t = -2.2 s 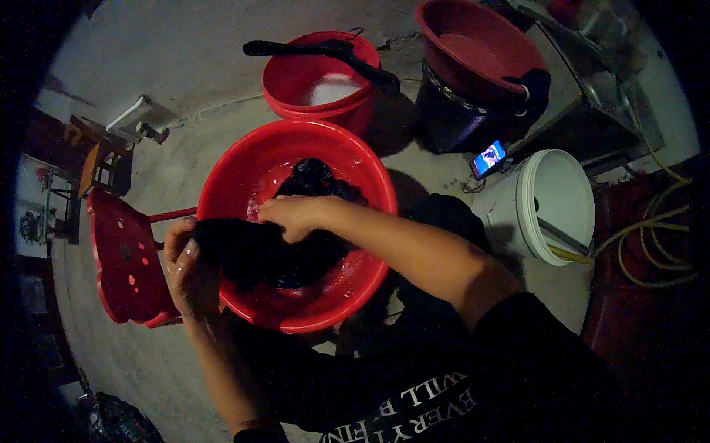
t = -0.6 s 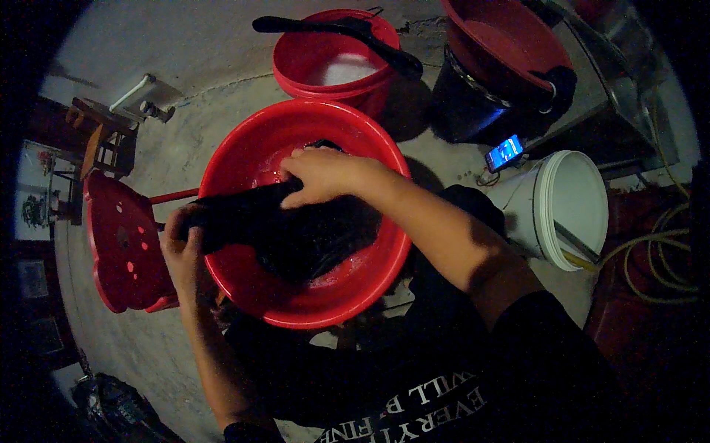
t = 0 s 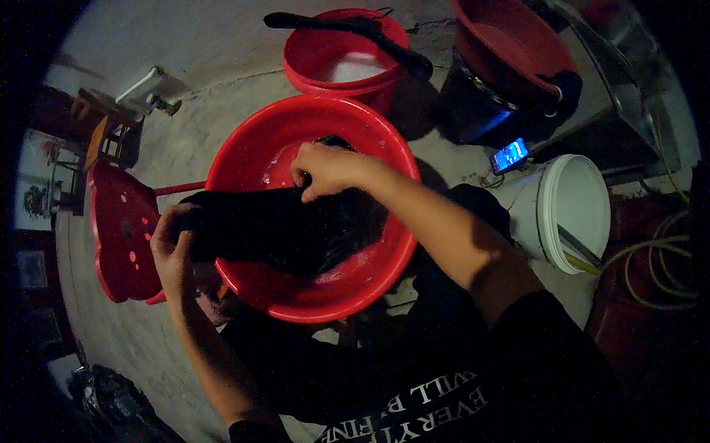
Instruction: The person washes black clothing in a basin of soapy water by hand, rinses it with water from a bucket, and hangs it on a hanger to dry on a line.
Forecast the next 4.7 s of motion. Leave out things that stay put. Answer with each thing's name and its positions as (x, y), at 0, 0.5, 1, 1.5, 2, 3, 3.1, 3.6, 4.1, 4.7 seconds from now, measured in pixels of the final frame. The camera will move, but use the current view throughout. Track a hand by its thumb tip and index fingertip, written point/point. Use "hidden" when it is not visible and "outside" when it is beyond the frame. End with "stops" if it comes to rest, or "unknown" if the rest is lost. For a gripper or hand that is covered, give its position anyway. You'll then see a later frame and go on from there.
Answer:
black garment: (283, 229) (297, 229) (244, 215) (157, 149) (173, 130) (309, 196) (279, 186) (220, 130) (279, 173) (306, 193)
left hand: (188, 232)/(186, 210) (264, 220)/(240, 169) (157, 196)/(146, 158) unknown
right hand: (307, 198)/(299, 180) (257, 186)/(259, 172) (294, 147)/(288, 133) (300, 142)/(296, 109) (284, 250)/(268, 228) (320, 126)/(303, 106) (275, 99)/(250, 78) (157, 10)/outside (333, 161)/(325, 127) (324, 184)/(315, 153)

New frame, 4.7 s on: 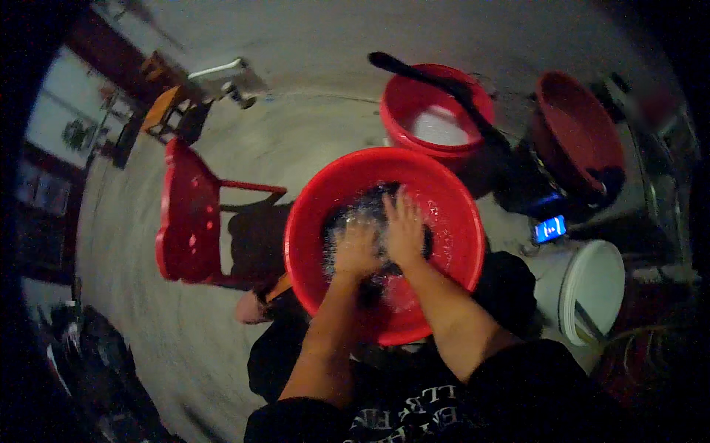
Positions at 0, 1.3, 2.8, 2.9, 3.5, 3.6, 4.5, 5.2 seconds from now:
black garment: (372, 227) (367, 234) (361, 201) (359, 201) (341, 200) (381, 212) (364, 247) (319, 230)
left hand: (386, 258)/(373, 222) (375, 275)/(363, 227) (348, 256)/(326, 225) (350, 259)/(324, 221) (326, 216)/(306, 191) (303, 208)/(301, 187) (378, 225)/(359, 202) (307, 198)/(285, 207)
right hand: (390, 223)/(389, 194) (378, 222)/(371, 199) (344, 62)/(338, 65) (328, 58)/(323, 61) (438, 161)/(380, 80) (537, 181)/(504, 161) (418, 217)/(398, 207) (413, 167)/(362, 189)

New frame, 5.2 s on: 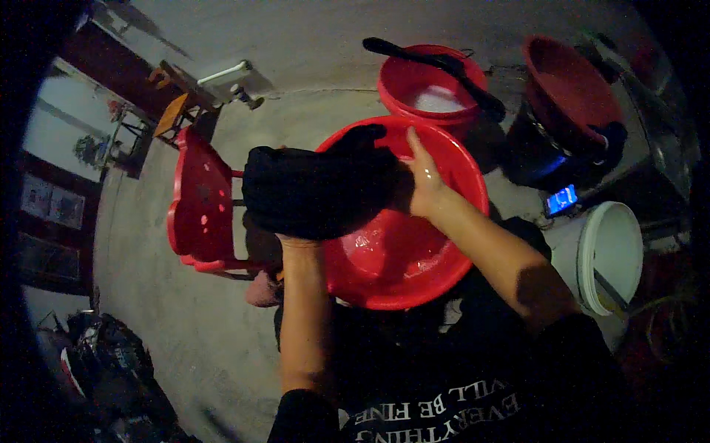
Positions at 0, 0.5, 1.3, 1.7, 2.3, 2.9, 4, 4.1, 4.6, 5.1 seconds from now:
black garment: (322, 188) (338, 203) (352, 210) (355, 173) (400, 176) (392, 178) (405, 144) (411, 147) (433, 118) (384, 149)
left hand: (308, 154)/(288, 163) (293, 165)/(301, 159) (356, 176)/(355, 154) (298, 167)/(302, 152) (371, 178)/(389, 173) (354, 209)/(358, 200) (374, 185)/(382, 182) (376, 186)/(382, 181) (357, 179)/(366, 162) (321, 165)/(357, 144)
right hand: (409, 128)/(362, 153) (398, 139)/(356, 158) (363, 204)/(345, 195) (404, 134)/(394, 132) (419, 138)/(407, 140) (443, 114)/(433, 114) (446, 99)/(437, 103) (455, 95)/(444, 98) (480, 90)/(466, 85) (430, 107)/(413, 107)

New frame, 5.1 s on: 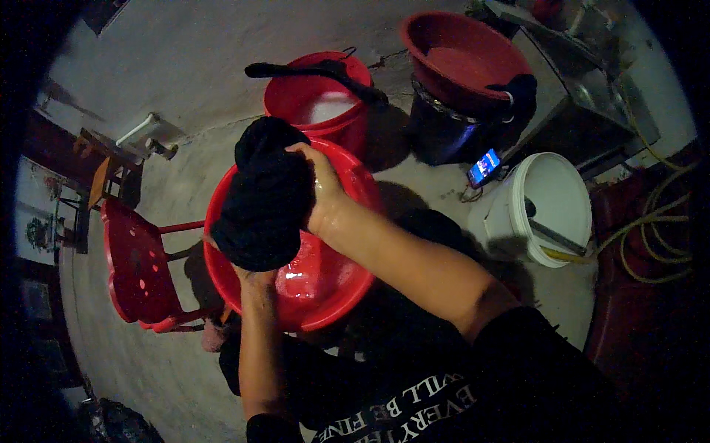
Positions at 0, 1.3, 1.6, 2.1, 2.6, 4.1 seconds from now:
black garment: (264, 199) (273, 183) (269, 193) (260, 197) (273, 214) (285, 256)
left hand: (218, 229)/(244, 197) (257, 220)/(222, 195) (244, 211)/(220, 193) (205, 204)/(208, 192) (254, 204)/(265, 204) (269, 215)/(292, 212)
right hand: (289, 144)/(271, 150) (326, 126)/(306, 129) (302, 142)/(278, 145) (301, 143)/(281, 145) (249, 179)/(250, 185) (251, 240)/(252, 245)

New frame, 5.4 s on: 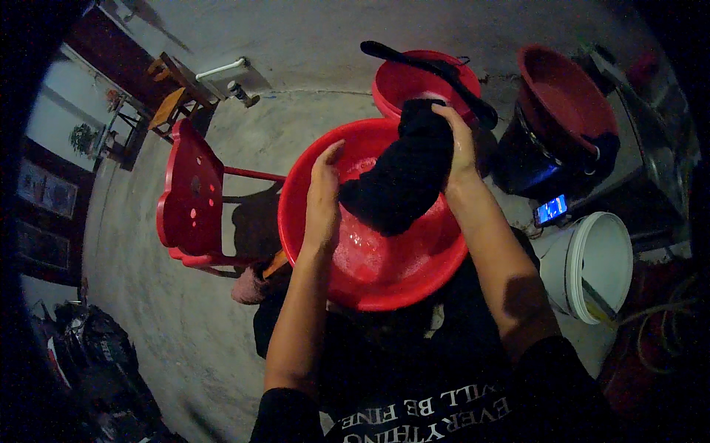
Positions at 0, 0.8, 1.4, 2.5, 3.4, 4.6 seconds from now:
black garment: (403, 177) (324, 179) (258, 193) (206, 280) (222, 260) (229, 245)
black clothes hanger: (440, 69) (440, 69) (418, 55) (345, 199) (374, 214) (375, 226)
left hand: (349, 173)/(342, 148) (293, 187)/(308, 165) (225, 208)/(241, 172) (193, 287)/(199, 256) (205, 263)/(224, 227) (211, 251)/(225, 210)
right hand: (437, 106)/(418, 108) (504, 99)/(502, 106) (511, 102)/(504, 101) (491, 176)/(479, 177) (392, 169)/(397, 168) (371, 248)/(375, 221)

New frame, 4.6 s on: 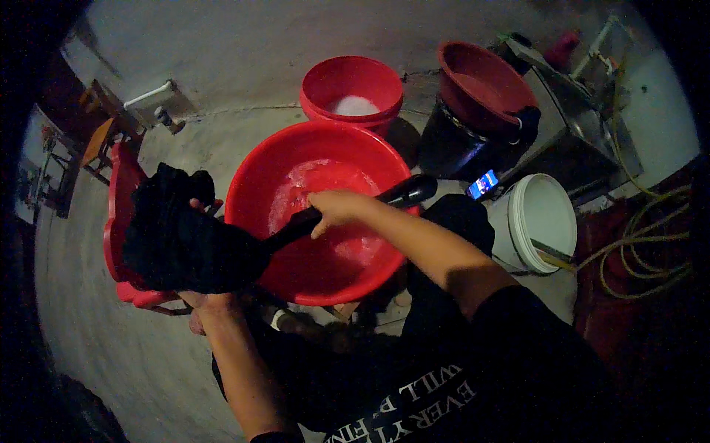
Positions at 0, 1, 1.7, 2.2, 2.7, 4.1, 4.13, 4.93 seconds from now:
black garment: (186, 238) (185, 240) (189, 240) (193, 241) (195, 244) (239, 217) (241, 216) (278, 208)
black clothes hanger: (316, 216) (319, 221) (321, 168) (357, 123) (366, 132) (339, 131) (342, 128) (341, 110)
left hand: (169, 248)/(180, 202) (158, 239)/(182, 195) (159, 251)/(175, 205) (169, 252)/(176, 210) (163, 264)/(172, 214) (239, 210)/(239, 179) (244, 209)/(243, 178) (292, 196)/(290, 169)
right hand: (316, 237)/(315, 212) (316, 178)/(321, 191) (339, 167)/(349, 165) (394, 129)/(387, 108) (400, 138)/(393, 118) (376, 145)/(378, 123) (377, 143)/(380, 120) (370, 123)/(377, 109)

